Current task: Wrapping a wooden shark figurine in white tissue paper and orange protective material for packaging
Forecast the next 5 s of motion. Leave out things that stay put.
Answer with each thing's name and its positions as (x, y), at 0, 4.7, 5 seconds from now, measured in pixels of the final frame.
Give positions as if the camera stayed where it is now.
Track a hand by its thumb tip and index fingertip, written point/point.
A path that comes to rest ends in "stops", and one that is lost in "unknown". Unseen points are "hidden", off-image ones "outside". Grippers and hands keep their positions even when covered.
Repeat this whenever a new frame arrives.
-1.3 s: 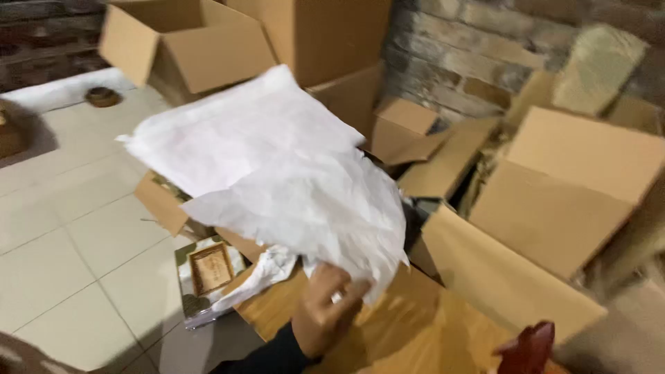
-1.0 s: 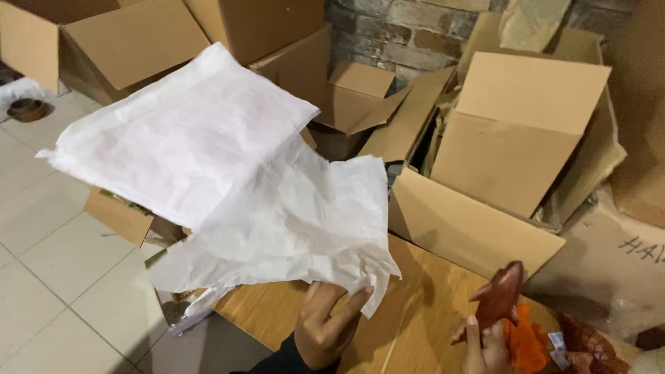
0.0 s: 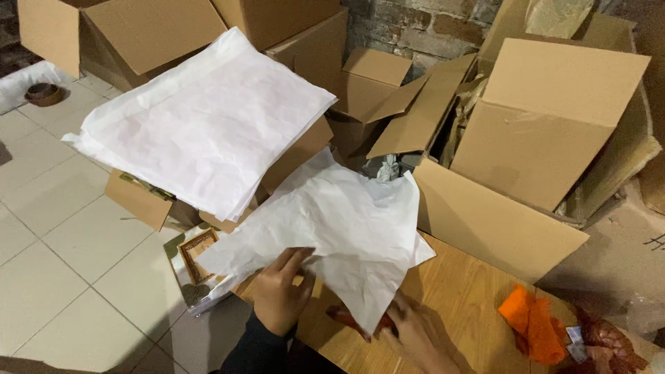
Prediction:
wooden shark figurine: (359, 321) (299, 272) (317, 253)
smooth white tissue sheet: (332, 234) (435, 305) (435, 305)
left hand: (304, 269)/(316, 251) (272, 333)/(261, 301) (277, 296)/(278, 254)
right hand: (384, 330)/(385, 305) (313, 288)/(308, 287) (323, 287)/(323, 292)

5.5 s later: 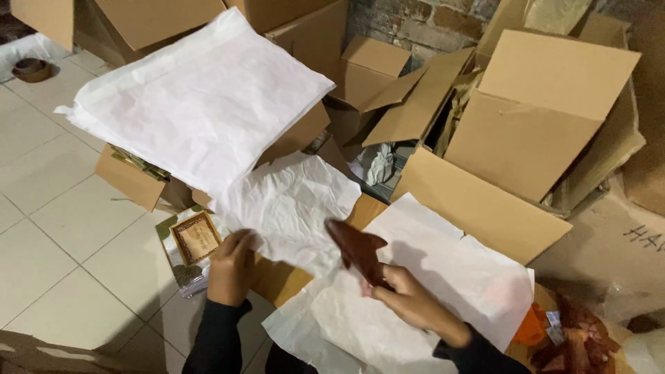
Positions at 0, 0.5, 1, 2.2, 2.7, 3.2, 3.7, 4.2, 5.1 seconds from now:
wooden shark figurine: (359, 252) (394, 297) (404, 320) (409, 324) (409, 324) (409, 324) (440, 328) (432, 322) (464, 333)
smooth white tissue sheet: (421, 286) (421, 286) (421, 286) (421, 307) (425, 311) (458, 330) (456, 325) (456, 325) (441, 317)
crumpled torn white tissue sheet: (291, 210) (297, 226) (301, 218) (314, 217) (314, 217) (314, 217) (314, 217) (299, 209) (287, 213)
left hand: (250, 248)/(254, 235) (264, 304)/(279, 262) (287, 279)/(314, 268) (297, 347)/(299, 330) (313, 341)/(321, 329) (328, 308)/(346, 295) (332, 286)/(326, 253) (289, 284)/(276, 254) (333, 351)/(368, 346)
right hand: (365, 287)/(363, 288) (407, 325)/(414, 321) (407, 342)/(413, 308) (447, 331)/(468, 318) (493, 343)/(504, 334) outside (438, 367)/(454, 358) (429, 369)/(437, 360) (427, 344)/(420, 353)

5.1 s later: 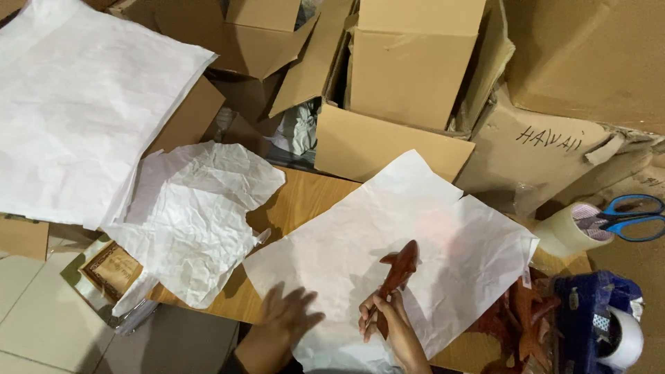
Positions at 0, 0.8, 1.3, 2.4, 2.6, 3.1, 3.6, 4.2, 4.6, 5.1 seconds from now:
wooden shark figurine: (397, 278) (386, 277) (373, 274) stops
smooth white tissue sheet: (384, 265) (389, 273) (388, 273) (353, 268) (352, 267) (353, 258) (351, 261) (351, 263) (368, 270) (369, 269)
left hand: (292, 333)/(322, 317) outside/(374, 369) (299, 312)/(287, 276) (289, 287)/(297, 265) (304, 289)/(312, 281) (330, 328)/(328, 312) (340, 355)/(327, 324) (328, 282)/(310, 247) (316, 239)/(308, 214) (318, 215)/(307, 179)
right hand: (375, 294)/(371, 305) (369, 307)/(359, 304) (454, 321)/(460, 315) (406, 272)/(406, 251) (374, 277)/(382, 243) (355, 275)/(368, 237) (338, 291)/(351, 275) (352, 278)/(362, 261) (426, 256)/(438, 242) (439, 223)/(453, 206)

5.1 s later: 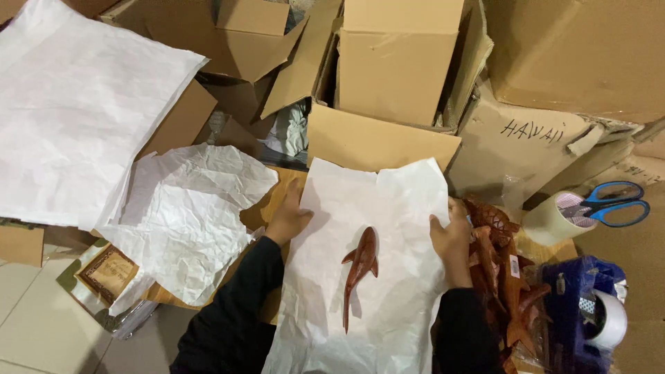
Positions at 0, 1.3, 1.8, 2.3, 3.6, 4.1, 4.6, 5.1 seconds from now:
smooth white tissue sheet: (364, 265) (361, 290) (363, 291) (363, 290) (362, 294) stops
left hand: (312, 213)/(300, 178) (315, 230)/(318, 192) (285, 267)/(310, 252) (329, 291)/(339, 255) (367, 278)/(365, 233) (359, 256)/(361, 237) (367, 287)/(368, 232) (342, 291)/(363, 242)
right hand: (430, 218)/(444, 201) (444, 260)/(446, 251) (451, 303)/(437, 283) (414, 311)/(425, 280) (356, 286)/(378, 251) (375, 282)/(383, 251) (398, 244)/(402, 217) (378, 253)/(388, 232)

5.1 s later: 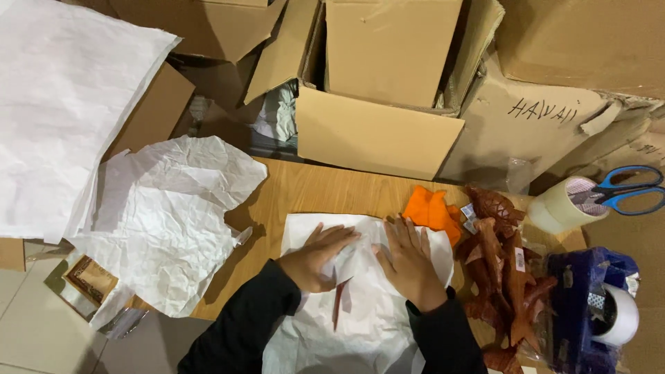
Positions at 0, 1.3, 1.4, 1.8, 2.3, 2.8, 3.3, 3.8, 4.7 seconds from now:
left hand: (337, 292)/(358, 238) (348, 274)/(361, 231) (348, 272)/(359, 232) (348, 274)/(359, 231) (347, 276)/(363, 236) (346, 279)/(373, 246) (367, 274)/(372, 249) (363, 266)/(366, 235) (359, 277)/(373, 242)
right hand: (375, 248)/(386, 224) (361, 283)/(376, 231) (361, 279)/(374, 230) (367, 279)/(376, 232) (347, 292)/(373, 234) (346, 293)/(373, 235) (348, 289)/(373, 235) (368, 261)/(371, 262) (362, 269)/(368, 277)

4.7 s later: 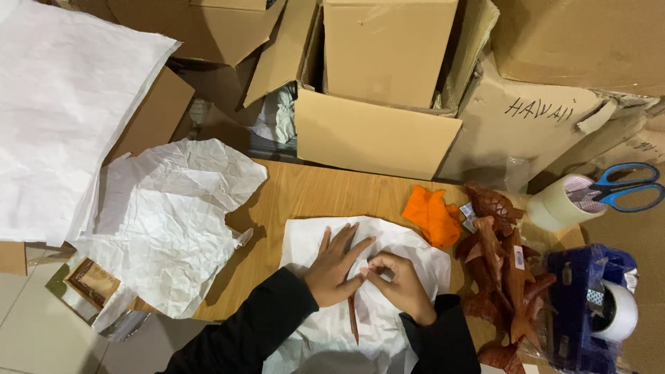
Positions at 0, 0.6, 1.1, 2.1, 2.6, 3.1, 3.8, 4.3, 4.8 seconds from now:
left hand: (360, 276)/(373, 241) (364, 265)/(373, 262) (366, 267)/(371, 229) (375, 276)/(367, 230) (376, 280)/(367, 231) (372, 283)/(364, 234) (373, 281)/(368, 236) (375, 294)/(369, 237) (371, 307)/(369, 238)
right hand: (363, 269)/(369, 276) (366, 272)/(368, 273) (348, 286)/(366, 236) (336, 297)/(373, 236) (336, 299)/(372, 237) (354, 310)/(373, 252) (367, 358)/(368, 357) (365, 367)/(369, 337) (375, 319)/(373, 312)

